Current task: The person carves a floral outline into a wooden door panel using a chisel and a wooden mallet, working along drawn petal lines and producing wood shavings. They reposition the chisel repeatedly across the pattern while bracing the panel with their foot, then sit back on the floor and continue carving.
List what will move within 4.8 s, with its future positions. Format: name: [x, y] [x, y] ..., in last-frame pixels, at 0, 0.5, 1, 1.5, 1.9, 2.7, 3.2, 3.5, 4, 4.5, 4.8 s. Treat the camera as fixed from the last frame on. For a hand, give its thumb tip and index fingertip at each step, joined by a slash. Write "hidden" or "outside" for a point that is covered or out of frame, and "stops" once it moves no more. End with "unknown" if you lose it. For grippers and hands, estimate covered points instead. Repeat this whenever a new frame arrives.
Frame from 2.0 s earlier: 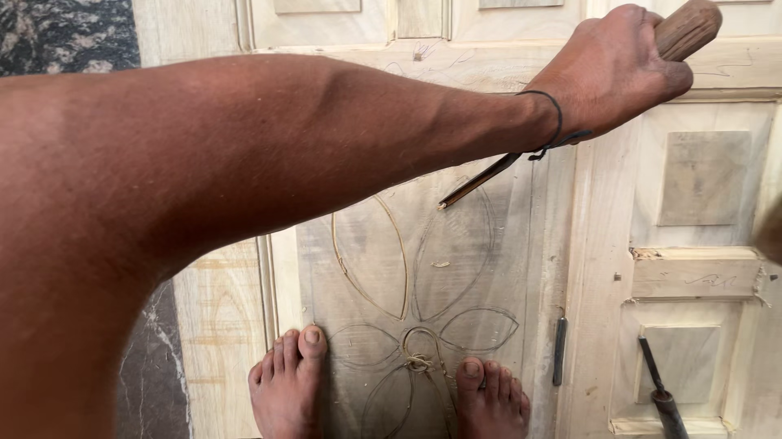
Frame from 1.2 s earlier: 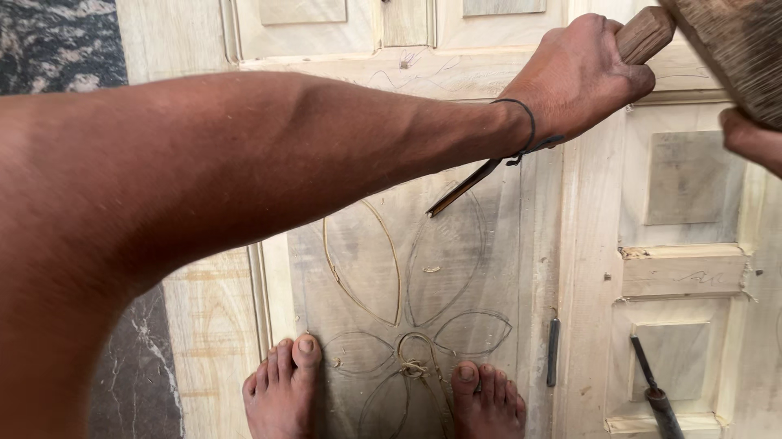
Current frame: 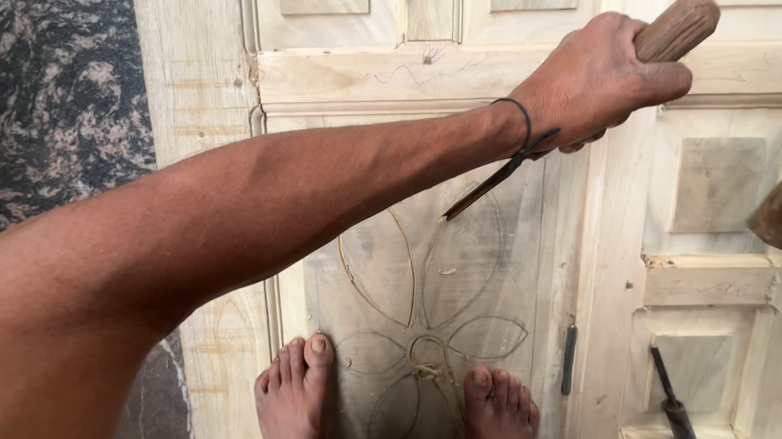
wooden-handled carving chisel: [662, 39] [652, 38] [641, 39] [624, 50] [617, 50] [590, 64] [591, 59] [586, 56] [564, 56] [564, 53] [557, 65]
wooden block mallet: [769, 217] outside [778, 215] hidden hidden [726, 58] outside [754, 156] [707, 53] [704, 48] [702, 45]
left hand: [675, 89]/[638, 99] [647, 97]/[616, 110] [640, 89]/[605, 106] [635, 95]/[597, 112] [624, 102]/[584, 115] [608, 107]/[571, 122] [367, 306]/[353, 282] [329, 353]/[314, 320] [325, 363]/[321, 322] [330, 363]/[308, 342] [329, 368]/[317, 335]

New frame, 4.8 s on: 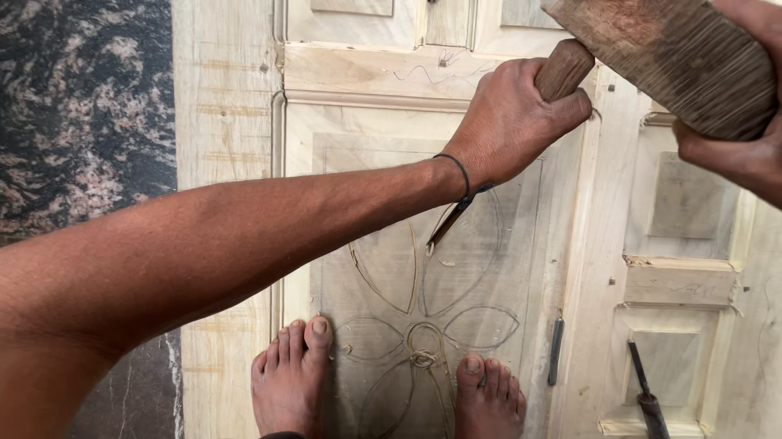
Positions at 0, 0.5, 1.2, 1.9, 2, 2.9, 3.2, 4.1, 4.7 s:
wooden-handled carving chisel: [558, 76] [573, 112] [496, 154] [690, 102] [686, 95] [601, 101] [603, 100] [586, 103] [556, 75]
wooden block mallet: [690, 67] [703, 164] [695, 177] hidden hidden [731, 70] [744, 254] [723, 69] [689, 65]
left hand: [323, 355]/[311, 323] [329, 343]/[315, 307] [560, 119]/[546, 128] [679, 141]/[647, 138] [678, 141]/[643, 135] [627, 132]/[590, 136] [629, 136]/[590, 140] [606, 130]/[571, 133] [586, 106]/[549, 117]

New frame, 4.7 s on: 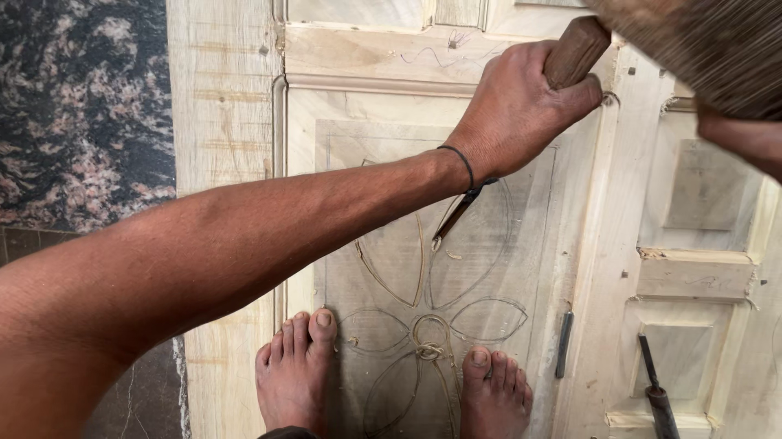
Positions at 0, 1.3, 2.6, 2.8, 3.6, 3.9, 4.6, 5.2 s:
wooden-handled carving chisel: [571, 60] [552, 61] [526, 57] [522, 58] [510, 60] [508, 61] [501, 61] [502, 68]
wooden block mallet: [709, 49] [699, 37] [758, 88] outside [735, 36] [763, 76] [660, 9] [758, 84]
left hand: [602, 93]/[562, 104] [577, 91]/[542, 109] [557, 83]/[529, 102] [554, 83]/[526, 100] [538, 85]/[516, 103] [539, 82]/[516, 101] [530, 85]/[504, 102] [535, 91]/[510, 108]

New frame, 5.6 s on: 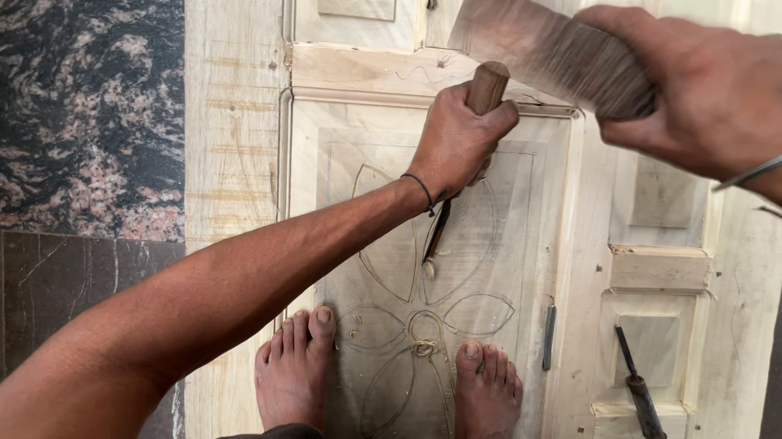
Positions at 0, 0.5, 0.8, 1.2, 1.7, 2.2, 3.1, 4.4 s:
wooden-handled carving chisel: [484, 94] [476, 95] [471, 96] [471, 97] [463, 98] [457, 98] [464, 113] [428, 115]
wooden block mallet: [580, 67] [683, 23] [612, 34] [704, 72] [556, 70] [634, 23] [557, 68] [516, 77]
left hand: [511, 112]/[489, 128] [506, 112]/[483, 127] [501, 112]/[479, 126] [498, 116]/[478, 130] [492, 116]/[474, 131] [488, 115]/[472, 128] [492, 126]/[473, 145] [465, 122]/[450, 142]

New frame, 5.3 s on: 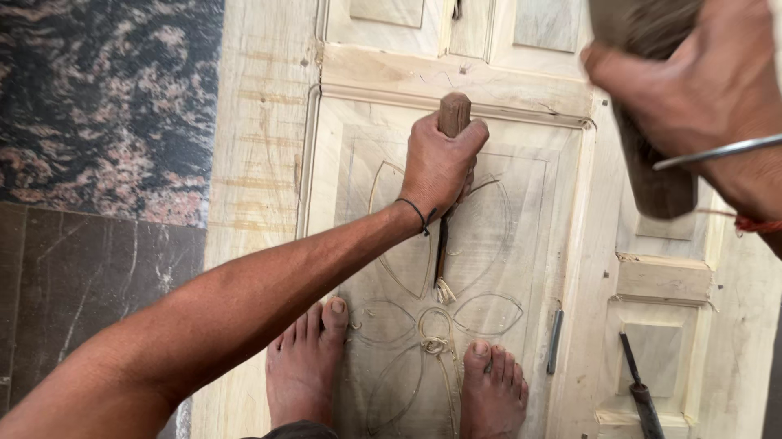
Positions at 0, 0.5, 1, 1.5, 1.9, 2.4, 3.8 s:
wooden-handled carving chisel: [453, 119] [439, 123] [435, 129] [441, 144] [421, 141] [407, 147] [503, 128]
wooden block mallet: [645, 73] [528, 77] [618, 56] [542, 84] [550, 43] [516, 115] [587, 260]
left hand: [482, 128]/[468, 147] [469, 130]/[455, 148] [470, 131]/[454, 154] [474, 139]/[454, 165] [457, 136]/[433, 161] [442, 138]/[428, 163] [537, 91]/[501, 115]
right hand: [470, 365]/[481, 340] [470, 360]/[483, 340] [471, 349]/[494, 339] [468, 359]/[484, 332] [472, 360]/[484, 336] [518, 194]/[507, 125] [558, 272]/[599, 235]

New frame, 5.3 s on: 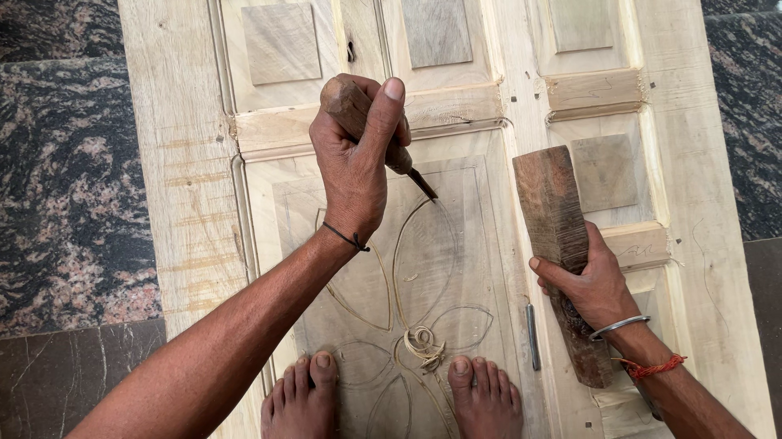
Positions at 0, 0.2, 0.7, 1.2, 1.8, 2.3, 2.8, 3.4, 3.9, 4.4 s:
wooden-handled carving chisel: [382, 143] [383, 142] [390, 144] [395, 143] [395, 146] [396, 144] [418, 104] [368, 127] [390, 123] [409, 120]
wooden block mallet: [561, 250] [560, 249] [561, 248] [560, 247] [561, 248] [561, 248] [584, 172] [608, 22] [592, 57] [585, 64]
left hand: [395, 87]/[391, 107] [398, 90]/[394, 111] [407, 95]/[404, 115] [417, 98]/[410, 118] [414, 100]/[407, 121] [420, 97]/[412, 120] [455, 79]/[440, 102] [372, 51]/[379, 77] [381, 55]/[386, 77] [432, 78]/[421, 103]
right hand: [533, 261]/[555, 237] [533, 261]/[556, 237] [533, 260]/[556, 235] [533, 259]/[555, 234] [534, 261]/[556, 238] [533, 262]/[555, 237] [523, 275]/[544, 230] [465, 375]/[467, 362] stops

